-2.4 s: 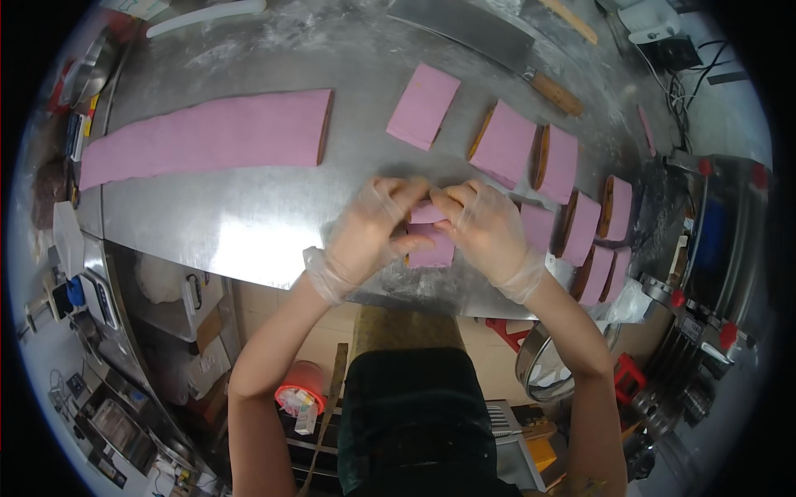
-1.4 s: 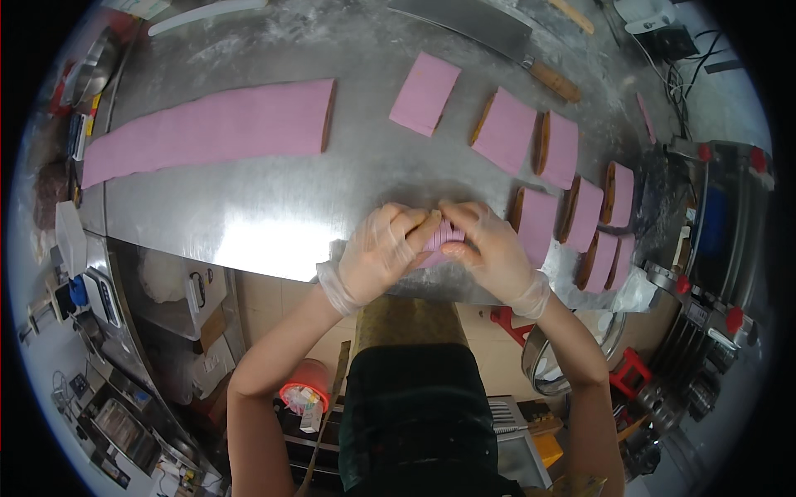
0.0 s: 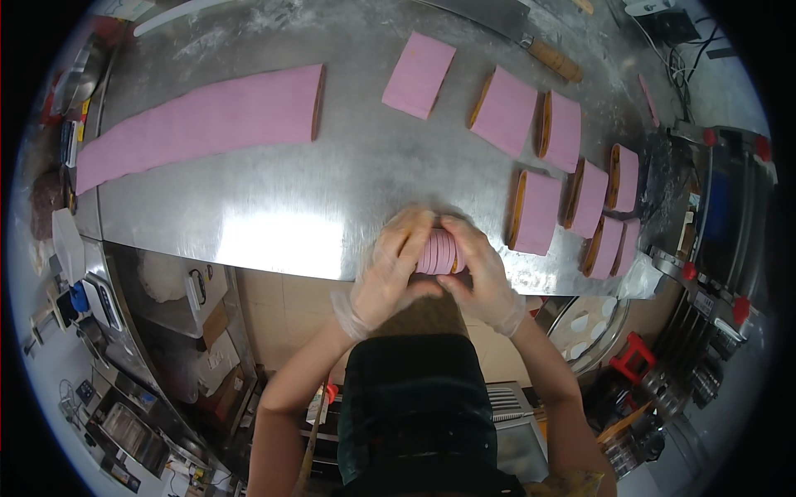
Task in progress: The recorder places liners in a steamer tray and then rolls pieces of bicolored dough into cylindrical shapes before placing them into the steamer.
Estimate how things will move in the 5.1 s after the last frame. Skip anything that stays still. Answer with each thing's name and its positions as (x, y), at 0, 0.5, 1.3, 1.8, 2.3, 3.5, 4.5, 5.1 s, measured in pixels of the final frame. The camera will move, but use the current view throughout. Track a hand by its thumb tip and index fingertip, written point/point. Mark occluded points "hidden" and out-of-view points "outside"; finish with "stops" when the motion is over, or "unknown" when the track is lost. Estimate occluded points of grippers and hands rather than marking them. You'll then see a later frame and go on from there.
pink and yellow dough piece: (438, 252) (431, 250) (421, 258) (410, 252) (420, 253) (418, 241) (430, 237) (422, 237)
left hand: (437, 287)/(442, 225) (422, 303)/(393, 211) (384, 307)/(346, 222) (360, 326)/(325, 245) (415, 306)/(375, 214) (346, 302)/(338, 223) (444, 284)/(407, 191) (349, 300)/(346, 220)
right hand: (444, 277)/(443, 235) (471, 270)/(454, 213) (419, 298)/(429, 229) (400, 294)/(425, 222) (430, 288)/(446, 212) (417, 278)/(414, 197) (467, 250)/(476, 192) (431, 270)/(418, 206)

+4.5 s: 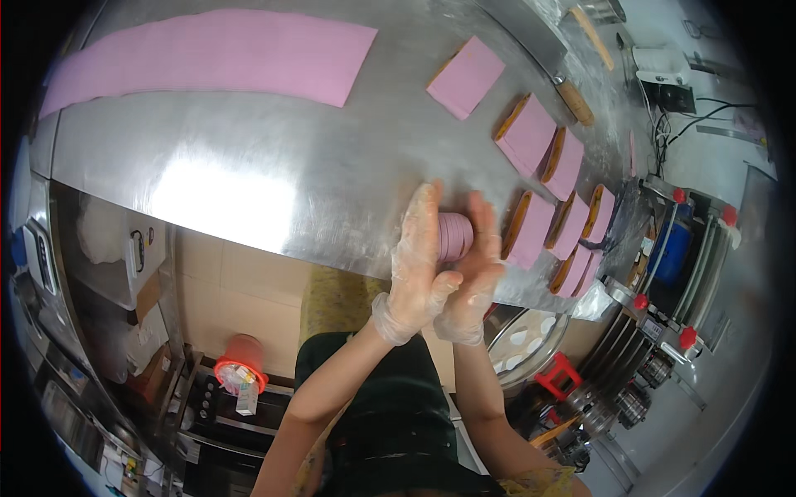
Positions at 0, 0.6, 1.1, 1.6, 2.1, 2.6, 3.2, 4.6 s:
pink and yellow dough piece: (451, 236) (435, 234) (503, 302) (518, 365) (516, 337) stops
pink and yellow dough piece: (527, 229) (527, 229) (527, 229) (527, 229) (527, 229) (527, 229) (527, 229) (492, 226)
left hand: (464, 285)/(427, 186) (366, 292)/(354, 202) (475, 328)/(499, 264) (516, 347)/(515, 347) (499, 354)/(487, 348) (500, 354)/(487, 348) (483, 343)/(488, 338) (455, 295)/(471, 276)
right hand: (484, 255)/(483, 201) (421, 269)/(431, 203) (468, 326)/(516, 270) (503, 364)/(522, 357) (505, 337)/(525, 333) (507, 340)/(523, 335) (521, 349)/(526, 336) (478, 296)/(481, 275)

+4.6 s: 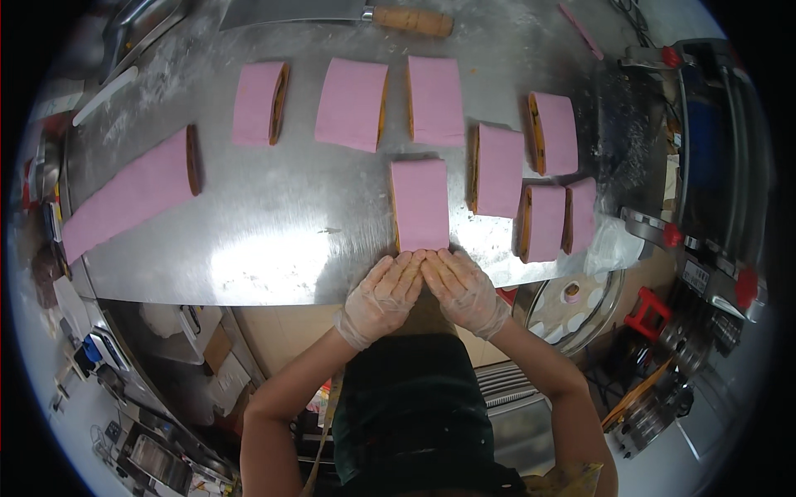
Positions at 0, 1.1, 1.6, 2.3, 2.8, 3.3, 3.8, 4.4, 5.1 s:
pink and yellow dough piece: (420, 205) (425, 210) (423, 220) (426, 218) (425, 226) (429, 250) (431, 266) (429, 270) (422, 272)
left hand: (409, 291)/(419, 267) (408, 197)/(413, 160) (406, 207)/(416, 163) (410, 232)/(420, 175) (414, 238)/(423, 183) (424, 273)/(429, 214) (418, 292)/(431, 237) (445, 312)/(404, 224) (407, 316)/(387, 220)
right hand: (437, 285)/(425, 264) (440, 187)/(436, 160) (446, 205)/(436, 174) (436, 223)/(436, 181) (435, 240)/(433, 196) (435, 276)/(433, 227) (437, 296)/(438, 239) (431, 307)/(447, 238) (445, 304)/(461, 225)

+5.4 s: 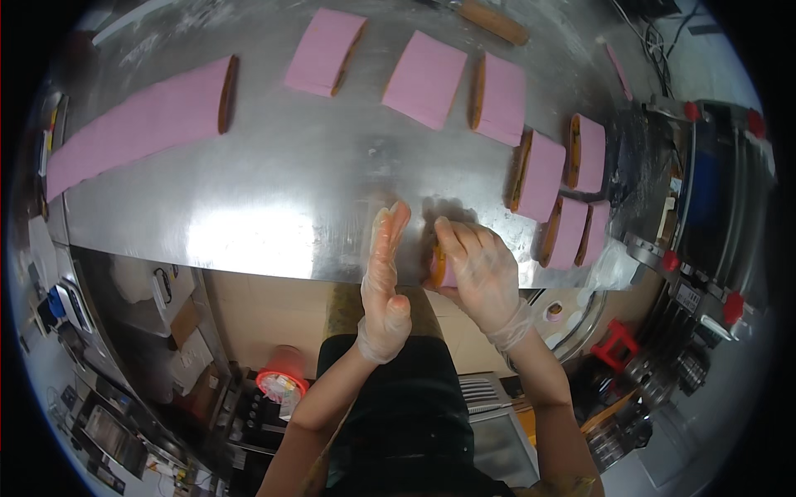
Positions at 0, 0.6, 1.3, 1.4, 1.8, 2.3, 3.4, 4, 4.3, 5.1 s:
pink and yellow dough piece: (444, 266) (439, 244) (440, 221) (437, 238) (462, 239) (453, 235) (528, 339) (560, 308) (566, 272) (567, 276)
left hand: (401, 310)/(380, 210) (382, 312)/(357, 217) (359, 312)/(337, 214) (387, 312)/(354, 206) (476, 280)/(443, 187) (393, 280)/(377, 186) (513, 354)/(519, 312) (514, 343)/(499, 330) (509, 337)/(490, 323) (503, 336)/(492, 322)
right hand: (434, 286)/(443, 224) (405, 293)/(457, 209) (418, 249)/(453, 185) (431, 268)/(463, 201) (515, 271)/(503, 206) (431, 288)/(470, 204) (492, 349)/(527, 316) (545, 308)/(568, 301) (550, 272)/(573, 262) (550, 275)/(550, 273)

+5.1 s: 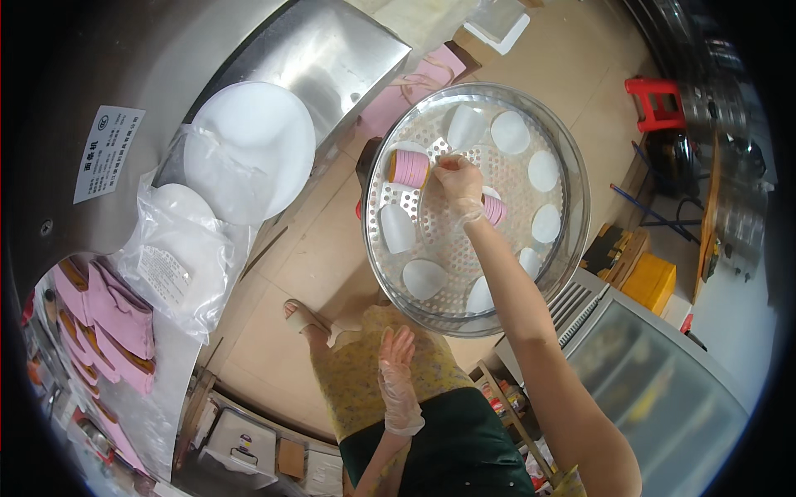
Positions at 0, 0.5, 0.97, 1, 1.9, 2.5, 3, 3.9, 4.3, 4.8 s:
pink and yellow dough piece: (97, 345) (97, 345) (97, 345) (97, 345) (107, 351) (131, 406) (155, 375) (162, 372) (135, 403) (142, 399)
left hand: (379, 361)/(389, 329) (372, 363)/(383, 335) (294, 410)/(289, 408) (282, 414)/(276, 414) (175, 434)/(168, 435) (188, 439)/(165, 431) (210, 429)/(195, 410) (214, 425)/(198, 409) (161, 422)/(132, 414) (137, 392)/(120, 382)
right hand: (437, 168)/(441, 163) (451, 171)/(449, 161) (364, 305)/(350, 285) (333, 330)/(313, 311) (108, 347)/(96, 324) (125, 388)/(109, 384) (207, 424)/(184, 413) (212, 421)/(187, 413) (150, 409)/(124, 402) (135, 386)/(122, 375)

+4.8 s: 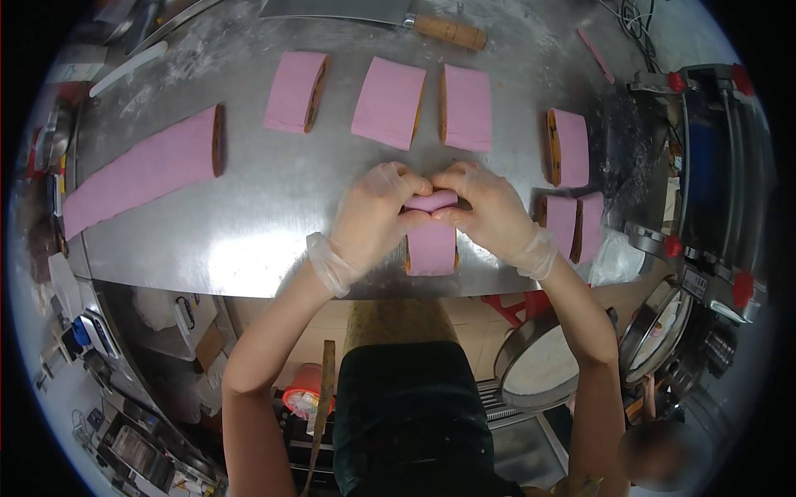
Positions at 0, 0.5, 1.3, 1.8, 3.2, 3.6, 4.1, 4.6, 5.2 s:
pink and yellow dough piece: (432, 232) (431, 239) (438, 243) (445, 258) (436, 269) (437, 268) (424, 255) (415, 230) (417, 251)
left hand: (422, 218)/(425, 190) (420, 234)/(428, 188) (425, 252)/(439, 207) (417, 278)/(443, 230) (454, 325)/(401, 216) (439, 319)/(410, 215) (360, 317)/(353, 227) (336, 323)/(325, 242) (423, 295)/(373, 206)
right hand: (441, 217)/(439, 192) (456, 231)/(448, 206) (443, 249)/(443, 212) (440, 279)/(446, 236) (461, 293)/(455, 227) (472, 288)/(462, 226) (423, 291)/(416, 214) (403, 263)/(423, 167) (461, 292)/(460, 199)

